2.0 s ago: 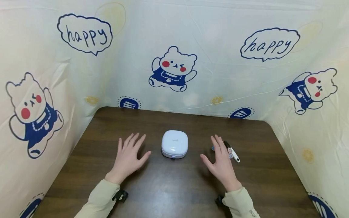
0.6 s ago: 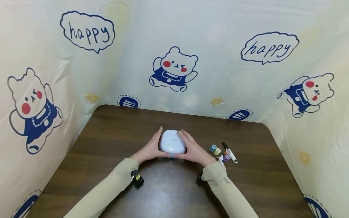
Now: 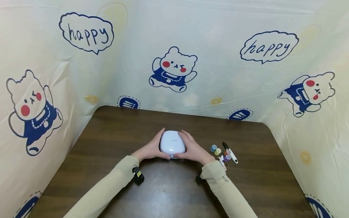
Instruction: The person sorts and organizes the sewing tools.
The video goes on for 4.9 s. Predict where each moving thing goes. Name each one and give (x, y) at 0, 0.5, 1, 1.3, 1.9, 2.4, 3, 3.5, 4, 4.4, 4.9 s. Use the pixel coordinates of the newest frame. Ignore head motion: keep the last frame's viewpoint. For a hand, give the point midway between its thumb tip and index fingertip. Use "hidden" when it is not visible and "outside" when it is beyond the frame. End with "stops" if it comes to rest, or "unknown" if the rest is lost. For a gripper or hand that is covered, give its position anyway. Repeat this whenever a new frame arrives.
right hand: (171, 144) (171, 144) (171, 144) (171, 143) (172, 143) (175, 141) (181, 131) (184, 126) stops

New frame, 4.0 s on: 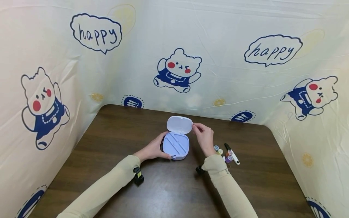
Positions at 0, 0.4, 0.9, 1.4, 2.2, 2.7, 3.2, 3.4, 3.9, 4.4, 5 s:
right hand: (187, 125) (186, 126) (185, 127) (184, 128) (180, 141) (175, 147) (173, 148) (173, 148) (174, 147) (174, 146) (178, 145)

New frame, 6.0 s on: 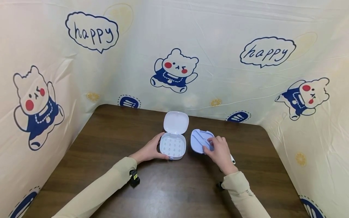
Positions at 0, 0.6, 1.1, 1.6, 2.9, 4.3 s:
lavender grooved insert tray: (202, 141) (223, 140) (234, 143) (240, 146) (242, 149) (243, 150)
right hand: (201, 145) (222, 145) (233, 147) (239, 150) (241, 153) (242, 152)

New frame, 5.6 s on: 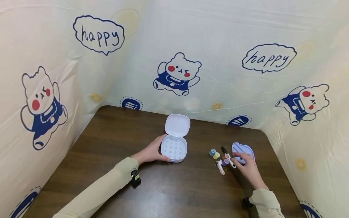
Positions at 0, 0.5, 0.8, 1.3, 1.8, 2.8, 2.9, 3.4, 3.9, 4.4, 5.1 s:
right hand: (228, 157) (223, 159) (222, 159) (222, 159) (221, 160) (221, 162) (221, 162) (221, 162) (221, 162) (222, 162) (222, 159)

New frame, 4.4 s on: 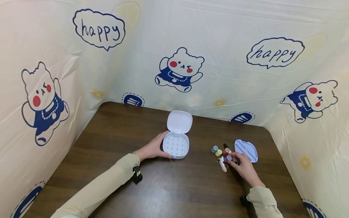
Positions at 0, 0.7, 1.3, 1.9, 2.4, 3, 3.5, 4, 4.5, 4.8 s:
purple thread spool: (228, 159) (228, 156) (220, 151) (211, 146) (201, 141) (192, 138) (188, 137) (185, 138) stops
right hand: (224, 159) (224, 156) (216, 152) (207, 147) (196, 141) (187, 138) (183, 138) (180, 139) stops

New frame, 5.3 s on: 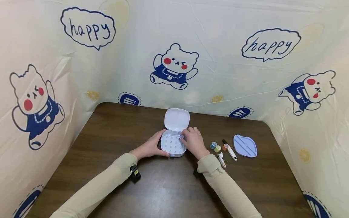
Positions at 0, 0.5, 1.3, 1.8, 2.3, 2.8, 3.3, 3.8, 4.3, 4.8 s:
right hand: (177, 138) (176, 137) (184, 137) (197, 138) (208, 142) (214, 145) (215, 148) stops

